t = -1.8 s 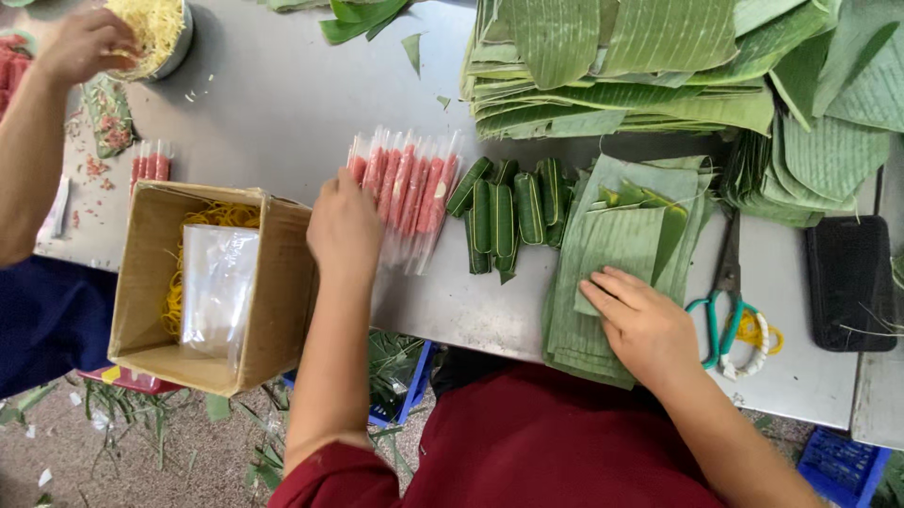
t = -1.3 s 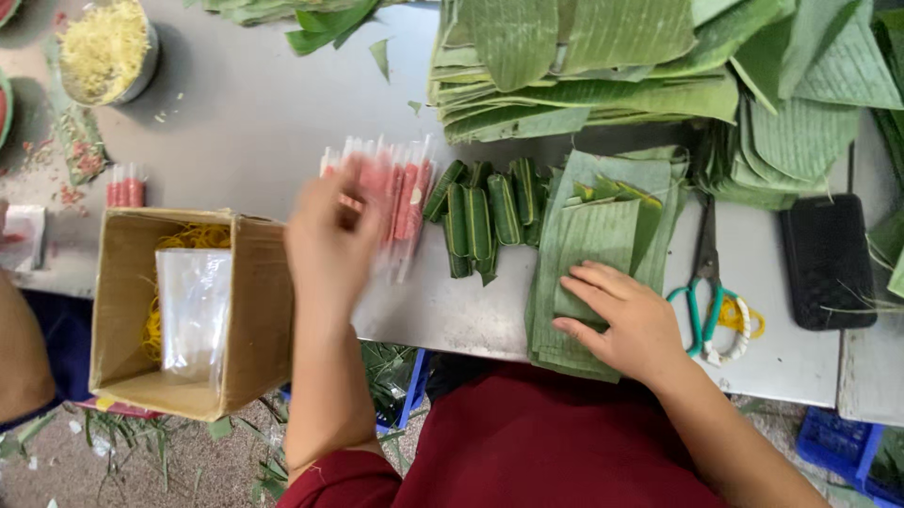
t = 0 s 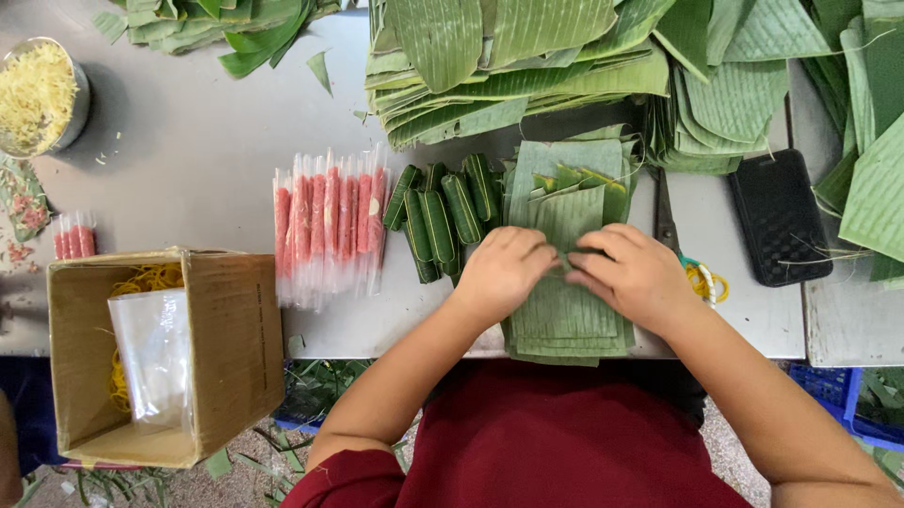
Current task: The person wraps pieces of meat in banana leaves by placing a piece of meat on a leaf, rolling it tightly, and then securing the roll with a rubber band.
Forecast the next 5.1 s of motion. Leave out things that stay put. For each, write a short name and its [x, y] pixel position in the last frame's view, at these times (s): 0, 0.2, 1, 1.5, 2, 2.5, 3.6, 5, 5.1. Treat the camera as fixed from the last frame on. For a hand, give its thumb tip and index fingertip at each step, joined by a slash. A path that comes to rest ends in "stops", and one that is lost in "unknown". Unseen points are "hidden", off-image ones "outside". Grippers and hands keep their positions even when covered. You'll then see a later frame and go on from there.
bunch of small banana leaf pieces: [569, 234] [569, 241] [566, 253] [563, 266] [562, 254] hidden hidden hidden hidden
large banana leaf wrapper: [569, 240] [569, 240] [568, 229] [561, 237] [560, 232] [558, 226] [543, 284] [556, 349] [555, 352]
left hand: [555, 269]/[551, 253] [555, 291]/[551, 272] [554, 292]/[545, 282] [549, 304]/[553, 280] [548, 282]/[555, 255] [540, 252]/[542, 227] [552, 309]/[556, 266] [520, 318]/[594, 317] [533, 319]/[587, 337]
right hand: [575, 280]/[575, 259] [581, 290]/[579, 265] [579, 298]/[576, 268] [572, 304]/[567, 274] [568, 276]/[563, 251] [571, 255]/[567, 222] [567, 336]/[559, 274] [543, 336]/[541, 321] [538, 334]/[538, 313]

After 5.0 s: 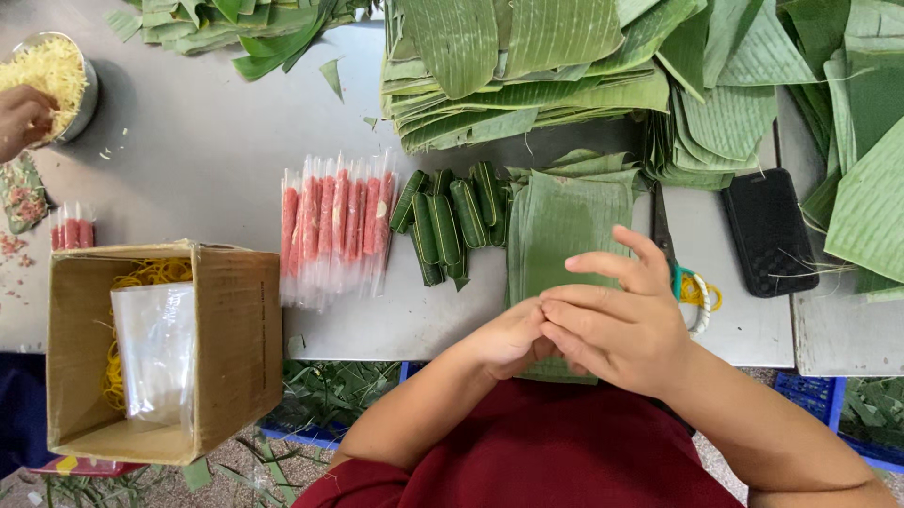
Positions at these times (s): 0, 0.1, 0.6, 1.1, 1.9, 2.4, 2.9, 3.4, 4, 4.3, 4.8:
large banana leaf wrapper: [562, 343] [562, 346] [589, 320] [606, 320] [581, 308] [585, 311] [552, 289] [575, 299] [584, 311] [573, 343] [548, 308]
yellow rubber band: hidden hidden hidden hidden hidden hidden hidden [691, 280] [608, 290] [588, 312] [554, 283]
left hand: [528, 312]/[597, 314] [541, 313]/[591, 334] [558, 350]/[604, 294] [609, 359]/[612, 286] [585, 360]/[576, 255] [586, 365]/[581, 258] [556, 340]/[557, 242] [574, 349]/[579, 255] [577, 361]/[592, 260] [556, 396]/[569, 285] [553, 365]/[537, 248]
right hand: [553, 328]/[553, 313] [548, 326]/[549, 305] [610, 307]/[595, 289] [652, 290]/[626, 276] [719, 289]/[722, 285] [740, 284]/[748, 280] [711, 263]/[717, 258] [697, 259]/[701, 255] [620, 300]/[617, 294] [608, 275]/[600, 290] [582, 340]/[560, 307]

